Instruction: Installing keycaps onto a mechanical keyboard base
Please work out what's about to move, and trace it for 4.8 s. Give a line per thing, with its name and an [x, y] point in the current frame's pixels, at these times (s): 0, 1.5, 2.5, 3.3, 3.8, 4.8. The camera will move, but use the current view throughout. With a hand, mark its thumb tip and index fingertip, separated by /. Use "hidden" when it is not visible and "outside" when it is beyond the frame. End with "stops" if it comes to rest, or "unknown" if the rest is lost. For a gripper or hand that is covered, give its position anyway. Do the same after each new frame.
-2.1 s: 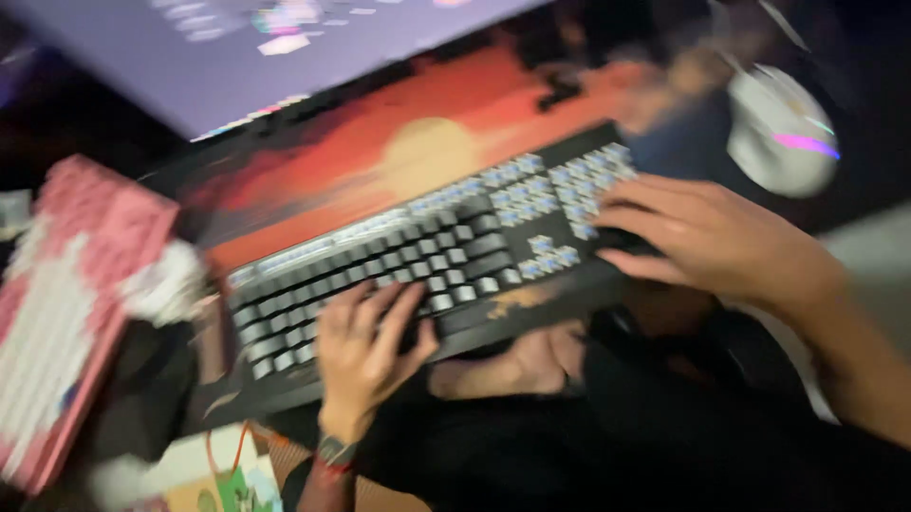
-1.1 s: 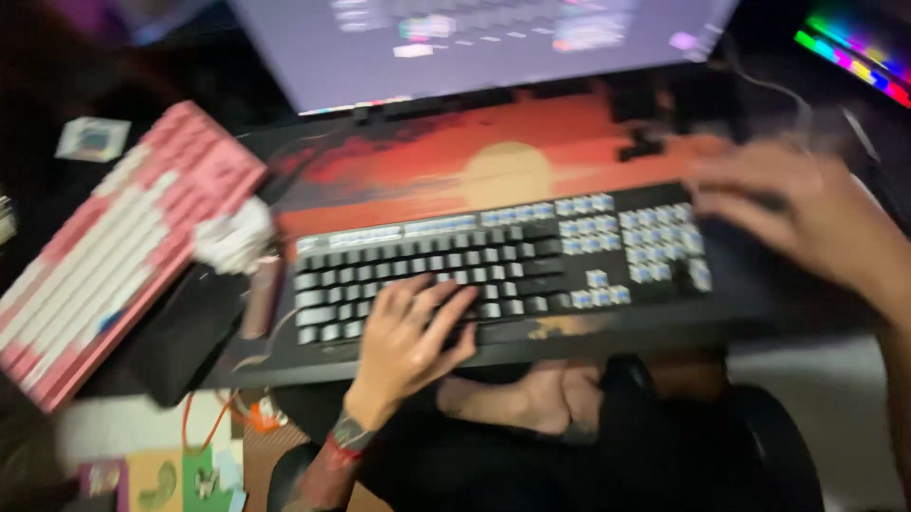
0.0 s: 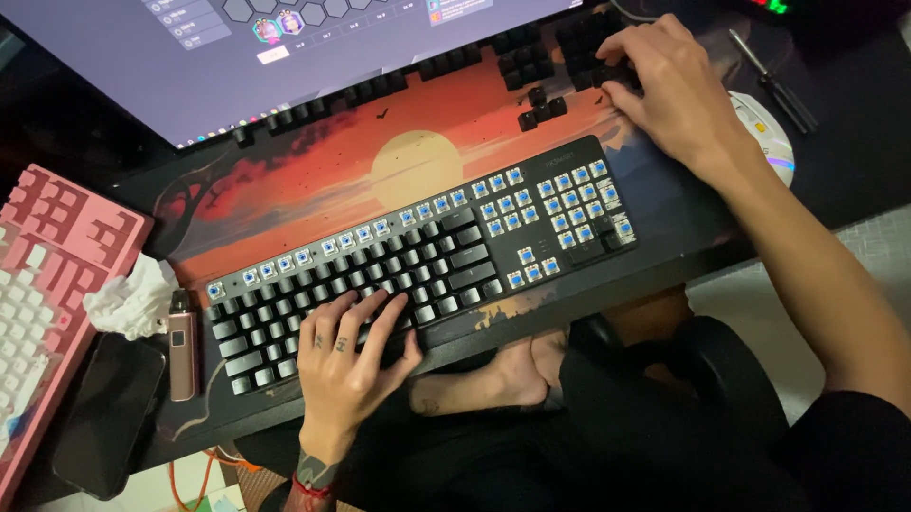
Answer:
small black keycap: [602, 225] hidden [646, 75] hidden hidden hidden
wide black keycap: [584, 252] [584, 252] [584, 252] [578, 251] [587, 251] [592, 100]
left hand: [405, 327]/[399, 292] [407, 325]/[400, 290] [404, 326]/[398, 291] [393, 335]/[379, 303] [395, 338]/[382, 304] [403, 327]/[395, 294]
right hand: [615, 84]/[606, 55] [636, 124]/[619, 97] [629, 99]/[630, 76] [580, 257]/[575, 235] [592, 260]/[584, 233] [599, 104]/[593, 83]

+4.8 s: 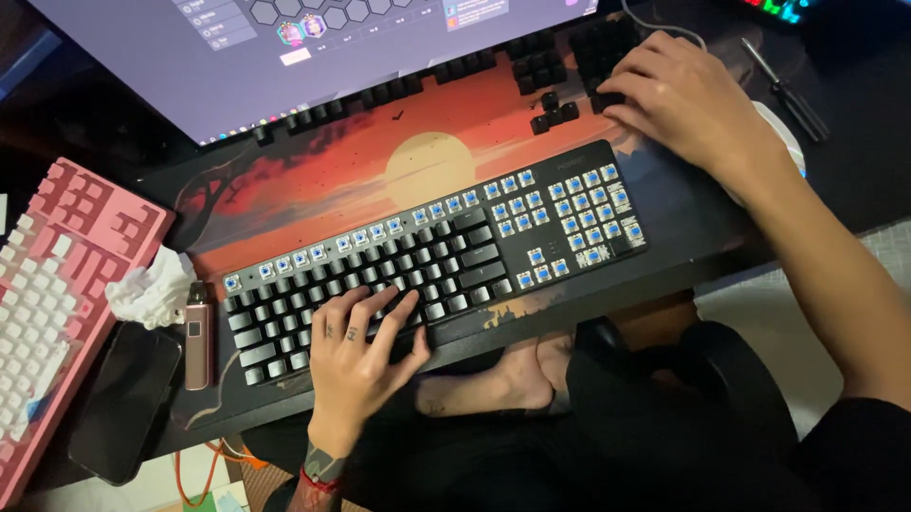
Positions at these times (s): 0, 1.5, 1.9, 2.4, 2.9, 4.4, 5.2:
small black keycap: [619, 246] [624, 243] [637, 177] [655, 84] [647, 90] [651, 80] hidden
right hand: [616, 105]/[611, 84] [632, 254]/[638, 227] [658, 202]/[652, 187] [679, 97]/[659, 72] [659, 100]/[655, 81] [668, 95]/[662, 58] [753, 152]/[770, 104]

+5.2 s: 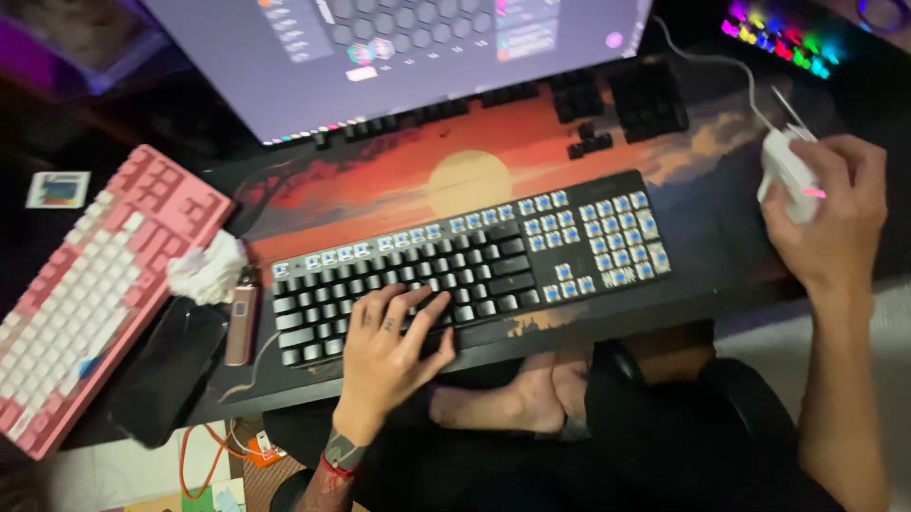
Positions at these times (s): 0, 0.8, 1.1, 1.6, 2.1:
white gaming mouse: [791, 171] [736, 190] [738, 190] [751, 190] [768, 184]
right hand: [779, 189]/[798, 146] [766, 186]/[779, 146] [768, 185]/[782, 143] [776, 188]/[792, 142] [779, 189]/[794, 145]

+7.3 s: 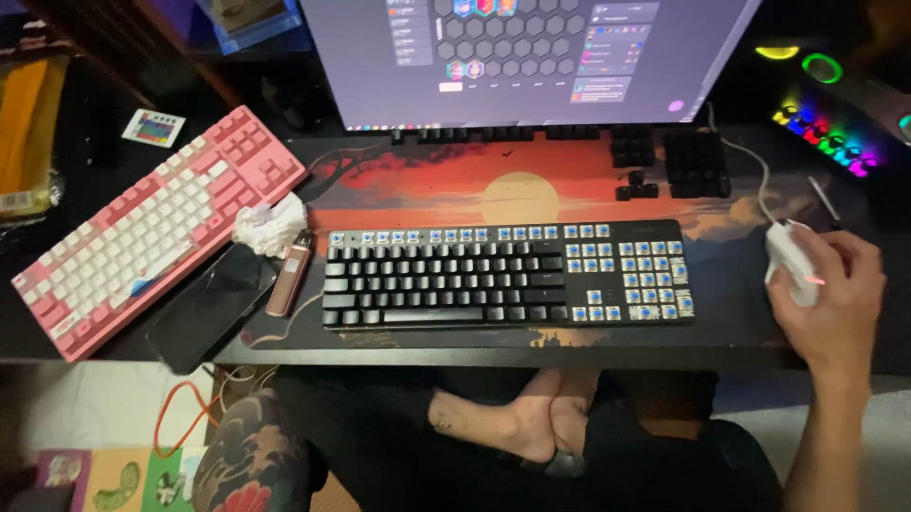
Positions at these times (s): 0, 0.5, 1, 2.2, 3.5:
black mechanical keyboard: [507, 276] [507, 276] [507, 276] [520, 270] [512, 252]
white gaming mouse: [794, 260] [809, 265] [816, 270] stops
right hand: [784, 276]/[800, 232] [781, 283]/[784, 247] [610, 287]/[600, 246] [634, 301]/[649, 200] [633, 303]/[690, 241]

